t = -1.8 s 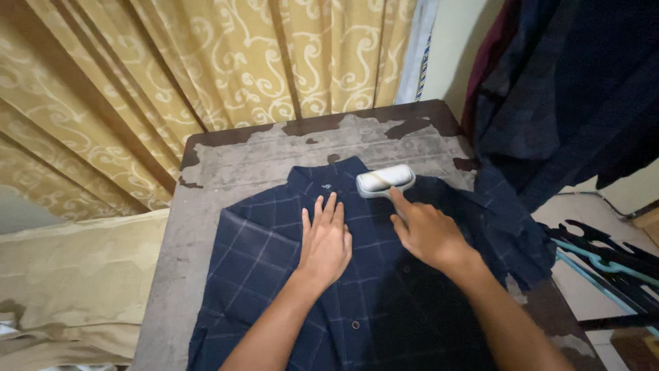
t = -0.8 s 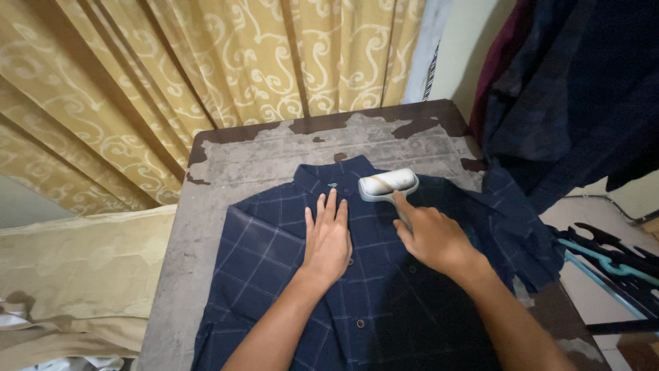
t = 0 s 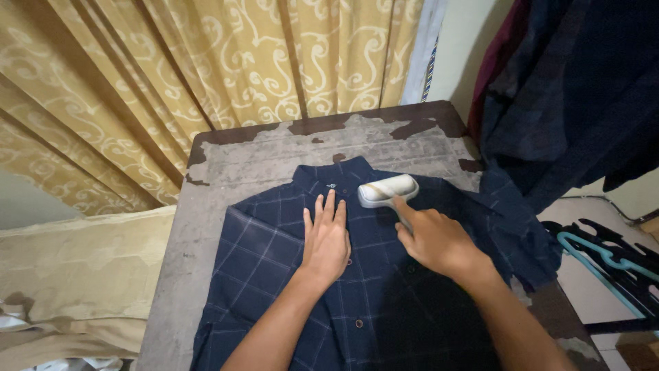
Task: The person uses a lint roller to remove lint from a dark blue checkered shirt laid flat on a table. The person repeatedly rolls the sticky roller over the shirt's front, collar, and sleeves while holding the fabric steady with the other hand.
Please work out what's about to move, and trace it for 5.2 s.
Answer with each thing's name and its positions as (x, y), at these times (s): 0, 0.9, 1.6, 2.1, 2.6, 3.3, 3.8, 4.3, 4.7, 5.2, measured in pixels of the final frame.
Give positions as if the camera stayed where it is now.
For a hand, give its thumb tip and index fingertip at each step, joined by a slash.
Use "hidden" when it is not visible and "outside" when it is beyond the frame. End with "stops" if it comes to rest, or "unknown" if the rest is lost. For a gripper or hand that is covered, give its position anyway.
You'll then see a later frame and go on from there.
white lint roller with pale blue handle: (390, 195) (380, 194) (381, 207) (388, 227) (373, 199) (371, 199) (386, 230) (372, 201) (390, 245) (380, 225)
right hand: (400, 229)/(399, 200) (389, 231)/(389, 201) (390, 240)/(388, 211) (401, 260)/(395, 229) (382, 236)/(380, 203) (379, 236)/(379, 204) (400, 265)/(394, 233) (378, 240)/(378, 207) (402, 280)/(398, 248) (386, 269)/(388, 232)

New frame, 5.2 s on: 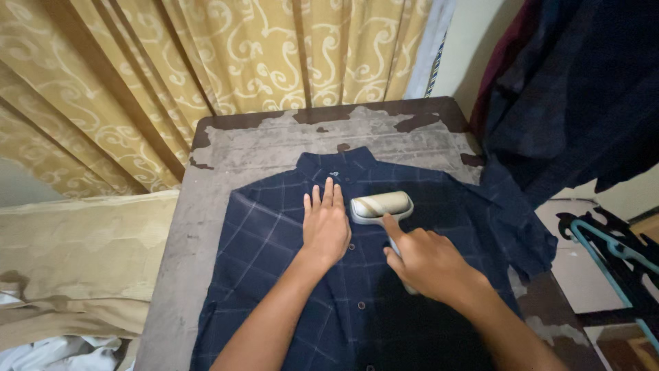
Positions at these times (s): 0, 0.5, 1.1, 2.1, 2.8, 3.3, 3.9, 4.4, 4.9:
white lint roller with pale blue handle: (383, 210) (403, 268) (403, 277) (414, 323) (411, 326) (396, 247) (428, 285) (434, 284) (438, 244)
left hand: (341, 214)/(335, 184) (351, 209)/(335, 183) (351, 210)/(335, 183) (350, 210)/(334, 182) (363, 219)/(359, 189) (354, 221)/(357, 194) (352, 224)/(358, 195) (346, 235)/(368, 203) (369, 211)/(381, 194)
right hand: (388, 252)/(390, 218) (415, 327)/(411, 278) (413, 348)/(410, 290) outside/(426, 332) outside/(421, 336) (399, 307)/(401, 258) (433, 351)/(433, 296) (447, 351)/(443, 293) (440, 305)/(443, 256)

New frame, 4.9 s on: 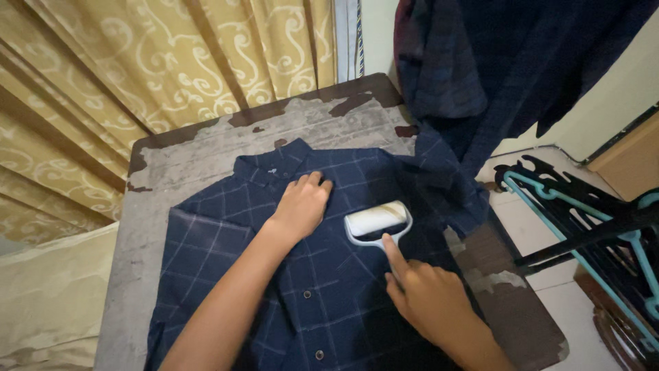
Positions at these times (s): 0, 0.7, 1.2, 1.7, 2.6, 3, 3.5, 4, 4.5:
white lint roller with pale blue handle: (379, 225) (390, 237) (404, 271) (384, 211) (370, 180) (386, 213) (379, 200) (366, 179) (378, 213)
left hand: (317, 203)/(327, 185) (376, 160)/(381, 143) (384, 158)/(385, 150) (385, 159)/(387, 146) (356, 155)/(353, 148) (356, 153)/(353, 147) (355, 153)/(350, 145) (354, 153)/(348, 143) (340, 162)/(341, 148)
right hand: (388, 284)/(385, 236) (403, 299)/(399, 250) (426, 338)/(416, 294) (393, 263)/(388, 219) (377, 224)/(374, 186) (395, 259)/(392, 223) (390, 247)/(387, 212) (379, 225)/(373, 188) (396, 253)/(392, 224)

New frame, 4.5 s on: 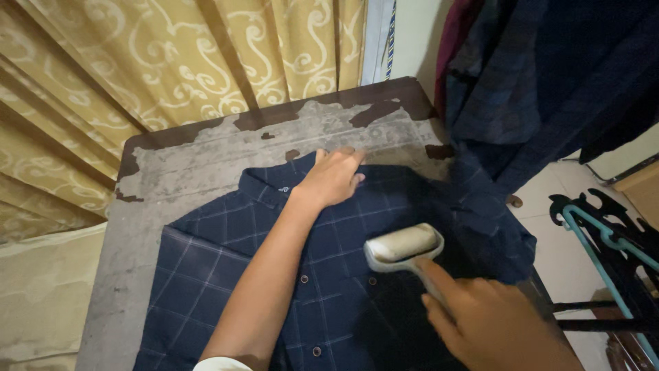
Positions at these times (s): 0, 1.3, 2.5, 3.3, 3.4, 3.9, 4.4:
white lint roller with pale blue handle: (406, 249) (377, 215) (393, 250) (394, 256) (388, 243) (383, 215) (386, 213)
left hand: (361, 177)/(362, 161) (361, 172)/(349, 157) stops
right hand: (428, 304)/(422, 263) (398, 286)/(390, 226) (419, 318)/(414, 267) (416, 327)/(415, 270) (409, 315)/(404, 256) (400, 288)/(399, 232) (397, 281)/(398, 231)

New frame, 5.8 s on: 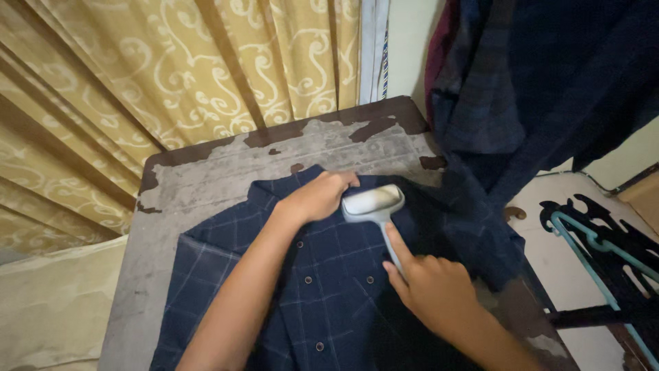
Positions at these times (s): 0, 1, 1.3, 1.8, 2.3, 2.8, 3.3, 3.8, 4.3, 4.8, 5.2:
white lint roller with pale blue handle: (375, 206) (380, 230) (360, 236) (352, 219) (352, 221) (358, 256) (338, 224) (400, 255) (382, 204) (412, 262) (410, 255)
left hand: (344, 187)/(354, 184) (319, 225)/(329, 202) (310, 221)/(327, 202) (302, 216)/(314, 194) (301, 216)/(313, 197) (302, 216)/(314, 197) (298, 215)/(313, 197) (307, 215)/(312, 197) (344, 243)/(343, 213) (346, 244)/(346, 208) (347, 240)/(349, 207)
right hand: (386, 268)/(386, 222) (402, 289)/(399, 240) (388, 296)/(379, 246) (377, 279)/(369, 233) (379, 282)/(372, 233) (387, 312)/(375, 259) (370, 287)/(360, 238) (413, 319)/(413, 267) (400, 268)/(397, 218) (449, 337)/(436, 272) (440, 331)/(432, 271)

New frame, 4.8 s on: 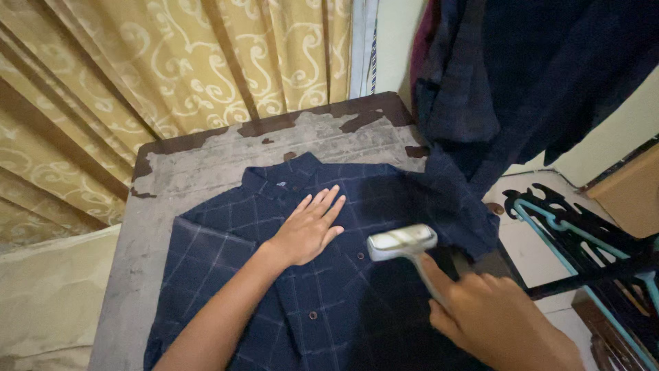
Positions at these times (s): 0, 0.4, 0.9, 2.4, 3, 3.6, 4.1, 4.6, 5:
white lint roller with pale blue handle: (404, 243) (402, 236) (423, 269) (465, 318) (456, 287) (456, 282) (480, 347) (475, 336) outside
left hand: (341, 230)/(341, 197) (342, 227)/(344, 197) (344, 231)/(358, 200) (390, 286)/(391, 246) (390, 282)/(385, 245) (388, 283)/(390, 251) (398, 289)/(398, 261) (398, 290)/(403, 264) (397, 291)/(403, 265)
right hand: (438, 309)/(426, 252) (429, 305)/(422, 251) (445, 340)/(445, 286) outside/(490, 333) (479, 359)/(478, 306) (477, 352)/(482, 304) outside outside/(508, 355) outside

